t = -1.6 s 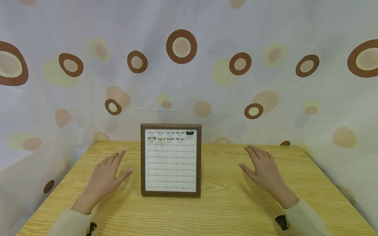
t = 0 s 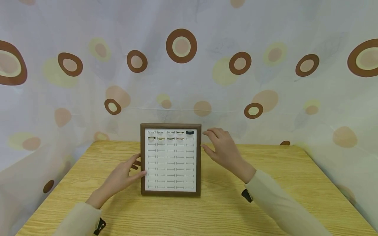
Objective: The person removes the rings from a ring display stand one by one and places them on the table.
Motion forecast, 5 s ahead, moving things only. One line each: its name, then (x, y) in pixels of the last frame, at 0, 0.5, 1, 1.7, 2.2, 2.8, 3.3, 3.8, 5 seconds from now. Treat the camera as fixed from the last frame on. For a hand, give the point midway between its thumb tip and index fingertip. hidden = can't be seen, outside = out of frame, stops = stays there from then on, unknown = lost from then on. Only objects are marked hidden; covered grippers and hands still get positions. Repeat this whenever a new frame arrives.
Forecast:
wide black ring: (190, 132) (190, 132) (190, 132) (190, 133) (190, 133) (190, 133) (194, 133) (210, 138) (215, 173)
right hand: (206, 139) (196, 135) (194, 133) (193, 133) (194, 132) (194, 133) (198, 134) (213, 140) (218, 173)

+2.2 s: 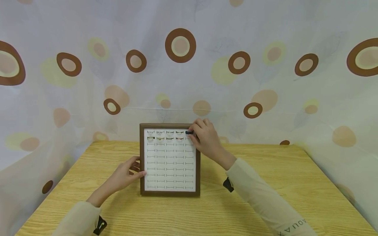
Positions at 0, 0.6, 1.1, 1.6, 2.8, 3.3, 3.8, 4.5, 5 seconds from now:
wide black ring: (189, 132) (189, 133) (194, 133) (209, 138) (214, 173) stops
right hand: (193, 132) (193, 133) (198, 134) (213, 140) (217, 173) (218, 176) (218, 176) (217, 164) (213, 144)

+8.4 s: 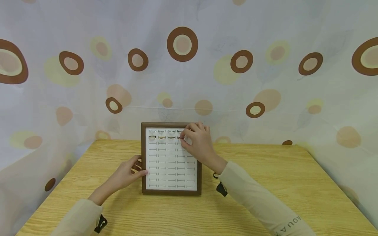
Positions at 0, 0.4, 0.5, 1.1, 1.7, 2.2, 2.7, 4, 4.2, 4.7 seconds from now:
thin rose gold ring: (180, 138) (184, 138) (187, 138) (212, 147) (222, 164) (223, 172) stops
right hand: (186, 138) (190, 139) (192, 139) (216, 147) (225, 164) (226, 171) (226, 173) (222, 158) (220, 153) (212, 142)

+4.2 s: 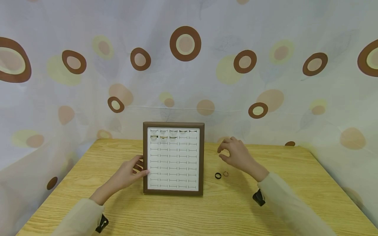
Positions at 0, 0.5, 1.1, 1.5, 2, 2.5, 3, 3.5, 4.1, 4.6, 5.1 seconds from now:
thin metal ring: (183, 132) (183, 132) (183, 132) (183, 132) (183, 132) (182, 132) (182, 132) (183, 132) (182, 133) (199, 136) (217, 148)
right hand: (222, 154) (214, 142) (199, 135) (193, 134) (189, 132) (188, 131) (187, 131) (188, 132) (188, 133) (204, 137) (221, 148)

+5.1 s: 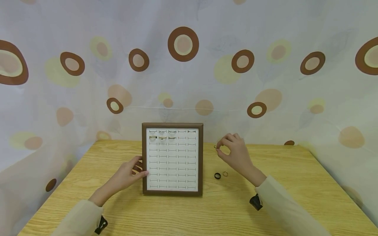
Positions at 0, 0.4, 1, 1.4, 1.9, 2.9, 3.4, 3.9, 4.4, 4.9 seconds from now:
thin metal ring: (216, 147) (223, 164) (226, 179) stops
right hand: (220, 148) (226, 164) (229, 179) (229, 181) (229, 181) (222, 157) (209, 141) (194, 139) (180, 141) (176, 138)

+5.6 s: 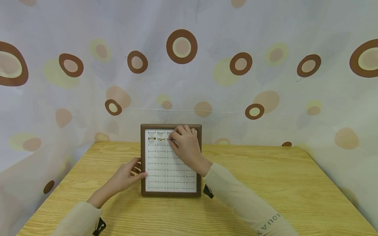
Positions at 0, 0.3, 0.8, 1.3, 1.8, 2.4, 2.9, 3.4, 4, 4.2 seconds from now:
thin gold ring: (169, 140) (170, 140) (170, 140) (170, 140) (170, 141) (180, 141) (205, 145) (223, 164) (231, 176) (231, 177)
right hand: (174, 139) (174, 139) (174, 139) (175, 140) (175, 141) (186, 140) (209, 146) (226, 163) (233, 174) (233, 175)

